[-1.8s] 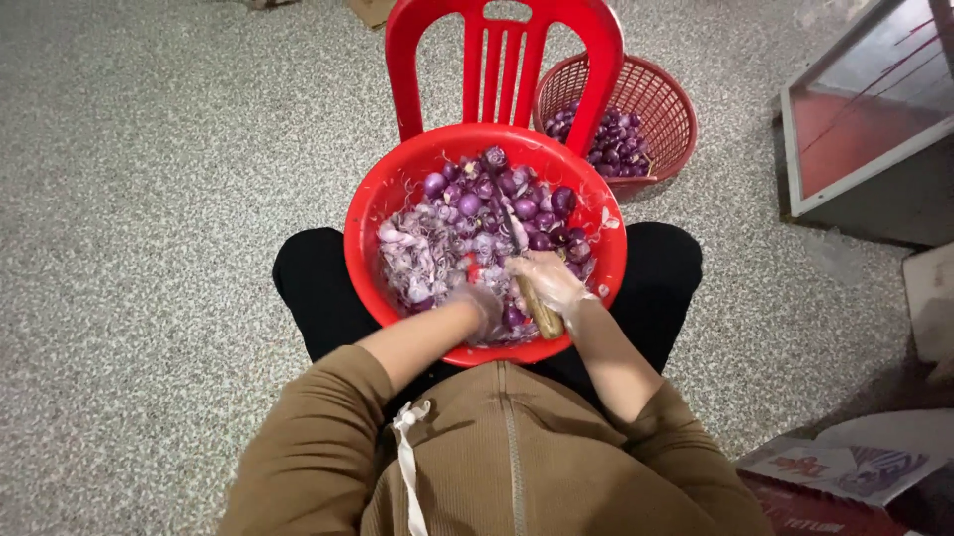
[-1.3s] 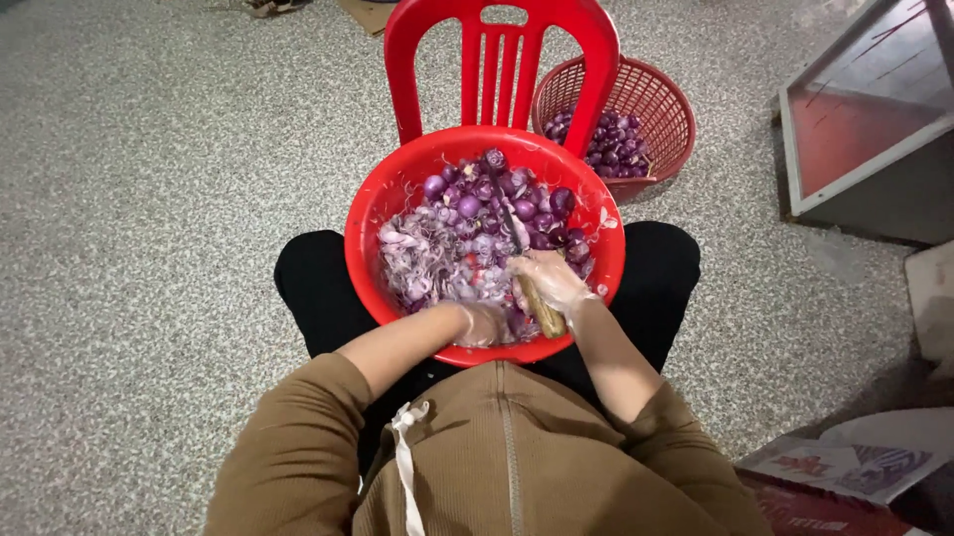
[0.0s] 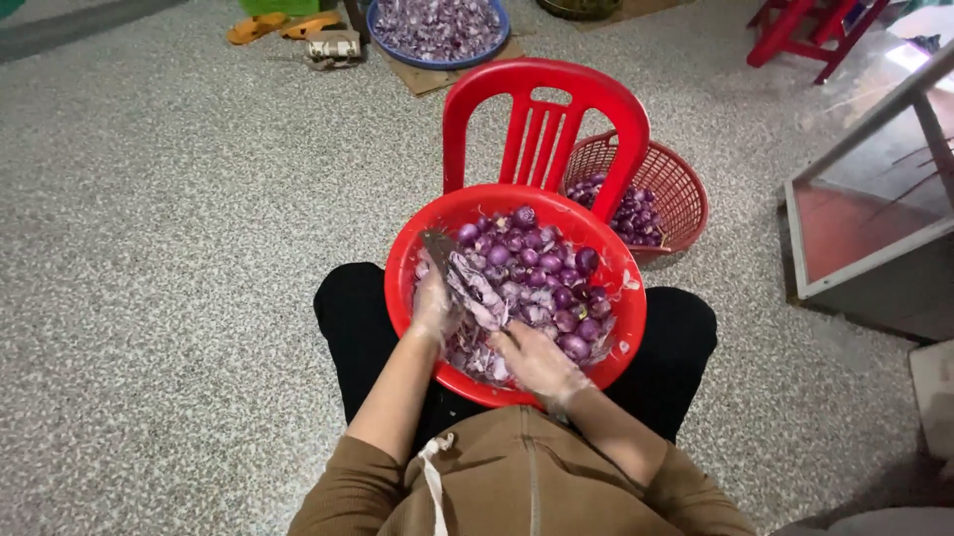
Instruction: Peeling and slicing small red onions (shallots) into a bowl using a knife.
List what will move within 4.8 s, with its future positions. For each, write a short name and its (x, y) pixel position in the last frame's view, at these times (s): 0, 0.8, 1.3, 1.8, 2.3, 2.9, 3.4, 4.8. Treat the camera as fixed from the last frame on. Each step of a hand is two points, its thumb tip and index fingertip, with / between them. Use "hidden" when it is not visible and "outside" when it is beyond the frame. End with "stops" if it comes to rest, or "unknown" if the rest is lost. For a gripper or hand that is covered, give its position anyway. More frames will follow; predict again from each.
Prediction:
peeled shallot: (446, 295) (462, 293) (454, 299) (441, 293) (455, 293) (468, 293) (458, 295) (453, 293)
left hand: (458, 248)/(459, 262) (455, 282)/(462, 285) (450, 287)/(460, 294) (438, 273)/(457, 275) (454, 282)/(460, 291) (467, 288)/(466, 290) (452, 274)/(450, 283) (453, 268)/(462, 283)
right hand: (491, 339)/(499, 352) (486, 319)/(492, 349) (481, 324)/(484, 354) (489, 327)/(484, 348) (487, 327)/(489, 354) (493, 322)/(491, 350) (491, 325)/(491, 357) (477, 312)/(486, 336)

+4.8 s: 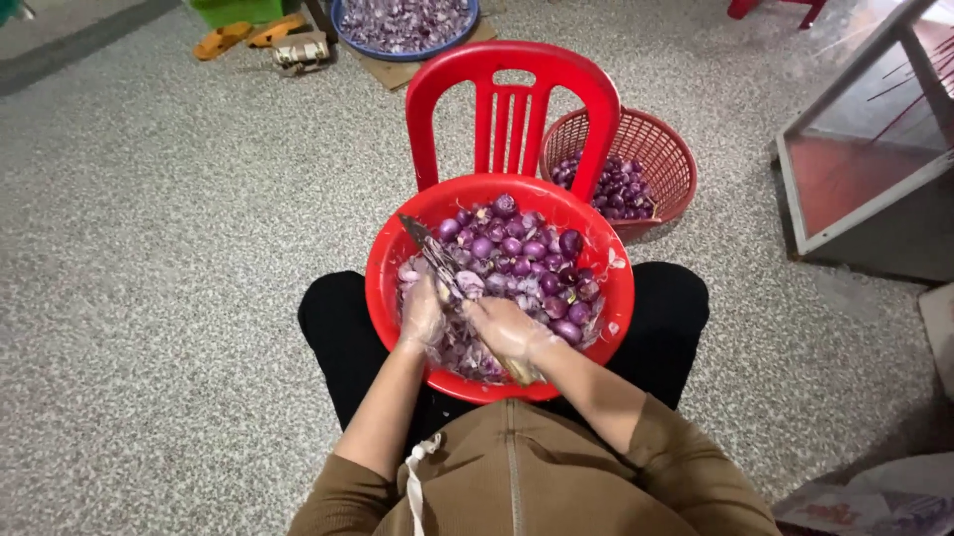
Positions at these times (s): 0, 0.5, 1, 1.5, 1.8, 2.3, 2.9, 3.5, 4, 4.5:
peeled shallot: (441, 292) (434, 297) (442, 291) (443, 290) (436, 297) (437, 265) (426, 281) (450, 270) (432, 278) (445, 286)
left hand: (438, 267)/(450, 280) (449, 292)/(444, 290) (450, 287)/(444, 281) (436, 259)/(455, 279) (435, 269)/(457, 286) (422, 246)/(442, 257) (402, 245)/(434, 262) (457, 287)/(447, 264) (415, 250)/(434, 262) (433, 272)/(450, 284)
right hand: (464, 310)/(478, 332) (474, 326)/(483, 347) (471, 314)/(484, 337) (473, 312)/(483, 335) (474, 324)/(484, 348) (484, 313)/(490, 334) (474, 323)/(492, 335) (472, 300)/(484, 319) (466, 313)/(472, 334) (471, 311)/(478, 332)

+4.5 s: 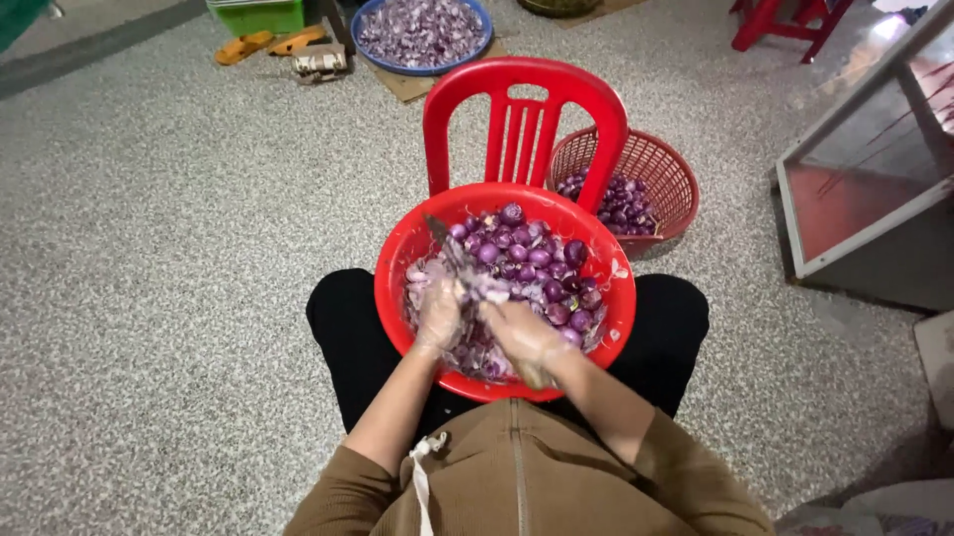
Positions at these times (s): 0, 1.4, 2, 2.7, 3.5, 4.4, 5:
kitchen knife with wooden handle: (481, 293) (472, 305) (478, 302) (465, 298) (460, 319) (466, 323) (485, 298)
peeled shallot: (458, 290) (446, 300) (449, 295) (444, 301) (431, 304) (439, 307) (464, 298)
left hand: (447, 276)/(463, 289) (444, 290)/(434, 270) (446, 290)/(439, 271) (465, 277)/(460, 281) (438, 279)/(453, 275) (447, 289)/(456, 298) (458, 296)/(462, 292)
right hand: (483, 314)/(488, 336) (479, 331)/(491, 346) (483, 325)/(491, 343) (478, 324)/(492, 334) (478, 343)/(489, 358) (486, 350)/(493, 365) (489, 324)/(498, 340)

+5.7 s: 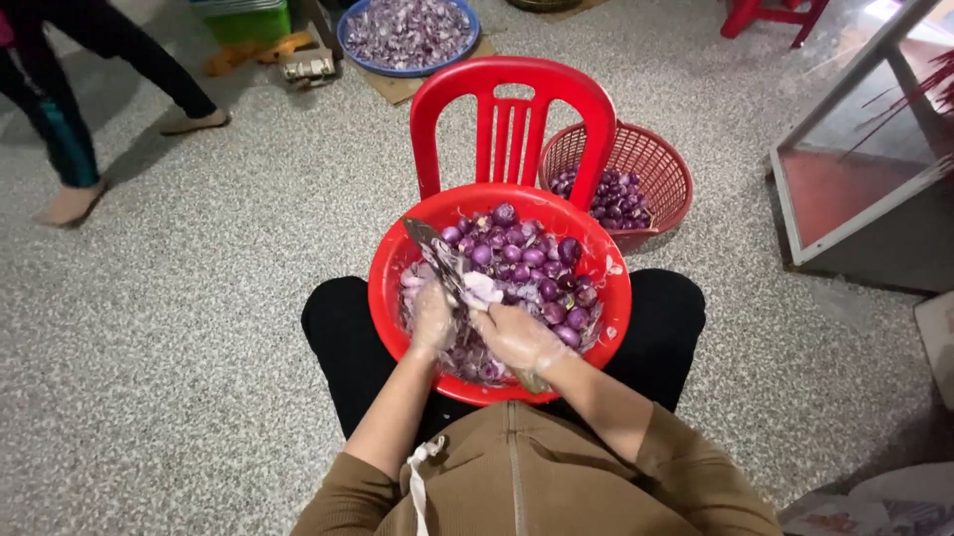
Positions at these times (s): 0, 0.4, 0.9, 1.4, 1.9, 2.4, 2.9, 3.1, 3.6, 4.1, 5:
kitchen knife with wooden handle: (468, 296) (463, 295) (461, 303) (471, 291) (468, 298) (462, 317) (478, 298) (460, 321) (473, 303) stops
peeled shallot: (449, 296) (443, 296) (434, 295) (453, 294) (444, 293) (430, 301) (457, 293) (429, 306) (448, 295) stops
left hand: (452, 290)/(451, 292) (435, 274)/(451, 281) (432, 272)/(448, 273) (446, 284)/(457, 292) (434, 257)/(454, 270) (435, 272)/(444, 273) (449, 289)/(453, 294) (426, 273)/(436, 286) (454, 286)/(464, 301) (452, 280)/(464, 284) (445, 268)/(452, 276)
right hand: (474, 323)/(489, 336) (469, 314)/(484, 327) (477, 336)/(492, 347) (472, 314)/(487, 330) (471, 323)/(486, 336) (477, 344)/(489, 356) (479, 319)/(481, 329) (469, 343)/(479, 362) (479, 327)/(488, 349) stops

